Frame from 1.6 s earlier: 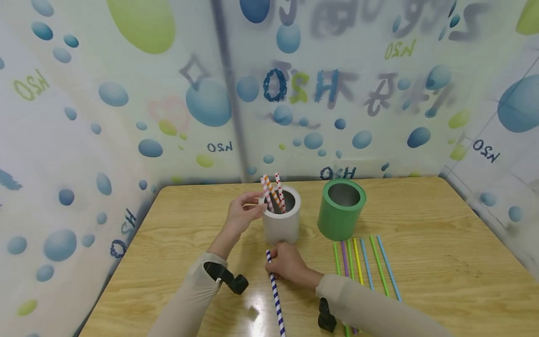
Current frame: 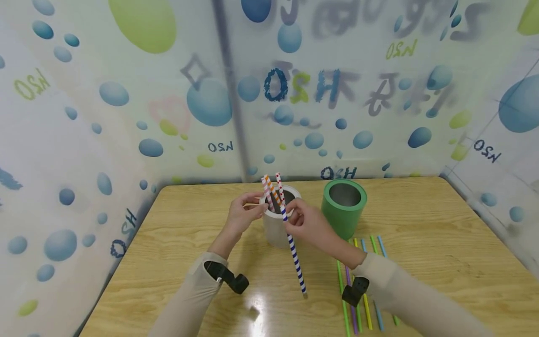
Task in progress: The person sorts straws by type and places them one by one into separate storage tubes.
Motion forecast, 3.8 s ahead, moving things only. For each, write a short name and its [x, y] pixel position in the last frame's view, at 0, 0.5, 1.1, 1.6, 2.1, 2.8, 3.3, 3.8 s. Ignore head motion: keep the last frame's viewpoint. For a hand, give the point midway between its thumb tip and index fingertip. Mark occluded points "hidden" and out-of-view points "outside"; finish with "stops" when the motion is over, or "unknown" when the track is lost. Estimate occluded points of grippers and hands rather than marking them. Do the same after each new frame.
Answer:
blue and white striped straw: [294, 250] [294, 210] [294, 185] [293, 171] [293, 171] [293, 187] [291, 191] [289, 194]
right hand: [281, 220] [287, 179] [287, 152] [289, 138] [291, 138] [289, 162] [285, 178] [285, 185]

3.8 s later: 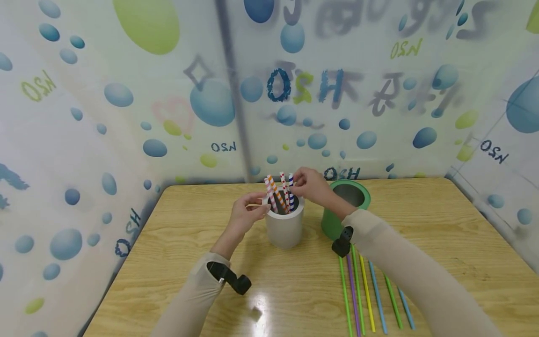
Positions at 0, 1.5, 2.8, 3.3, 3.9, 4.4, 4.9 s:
left hand: [263, 200] [262, 194] [327, 193] stops
right hand: [287, 185] [306, 187] [365, 191] [370, 207] [381, 233] [383, 243] [382, 245]

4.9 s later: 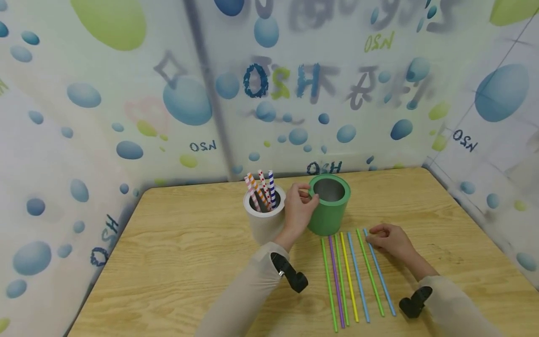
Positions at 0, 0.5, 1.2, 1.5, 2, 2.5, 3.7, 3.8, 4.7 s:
light blue plastic straw: [379, 271] [380, 270] [376, 270] [376, 270] [378, 269] [374, 250] [356, 180] [353, 174] [330, 162]
right hand: [364, 236] [364, 237] [365, 237] [366, 237] [366, 235] [364, 215] [349, 144] [347, 139] [327, 131]

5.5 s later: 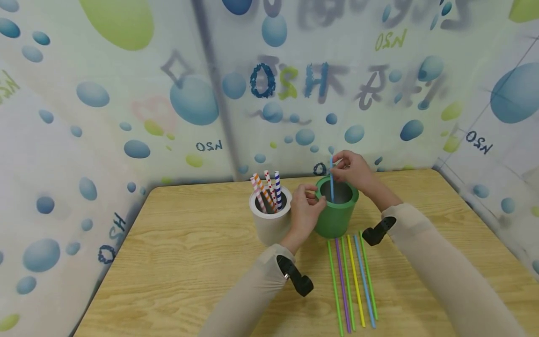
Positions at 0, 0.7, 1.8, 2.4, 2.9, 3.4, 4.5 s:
right hand: [328, 166] [322, 173] [335, 174] [354, 186] [359, 214] [360, 234] [358, 240]

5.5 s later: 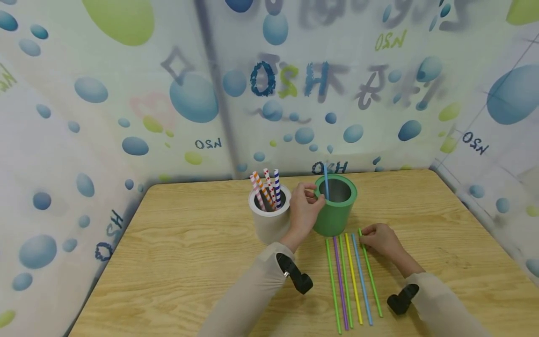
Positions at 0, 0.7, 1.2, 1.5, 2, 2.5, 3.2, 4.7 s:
green plastic straw: [371, 272] [371, 259] [371, 237] [370, 222] [360, 187] [351, 158] [338, 167] [330, 183]
right hand: [358, 239] [360, 221] [364, 200] [363, 185] [352, 151] [345, 122] [332, 135] [326, 172]

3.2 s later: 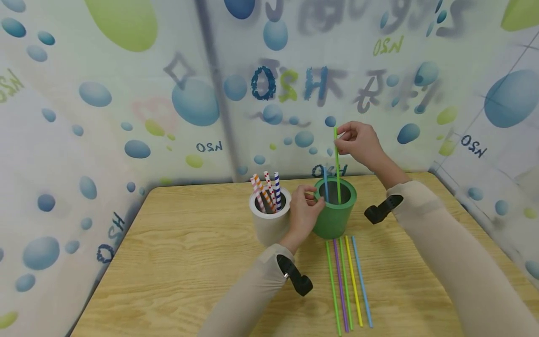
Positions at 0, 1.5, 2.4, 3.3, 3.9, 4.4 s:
green plastic straw: [338, 169] [330, 186] stops
right hand: [331, 138] [326, 175] [330, 175] [352, 185] [355, 204] [354, 226]

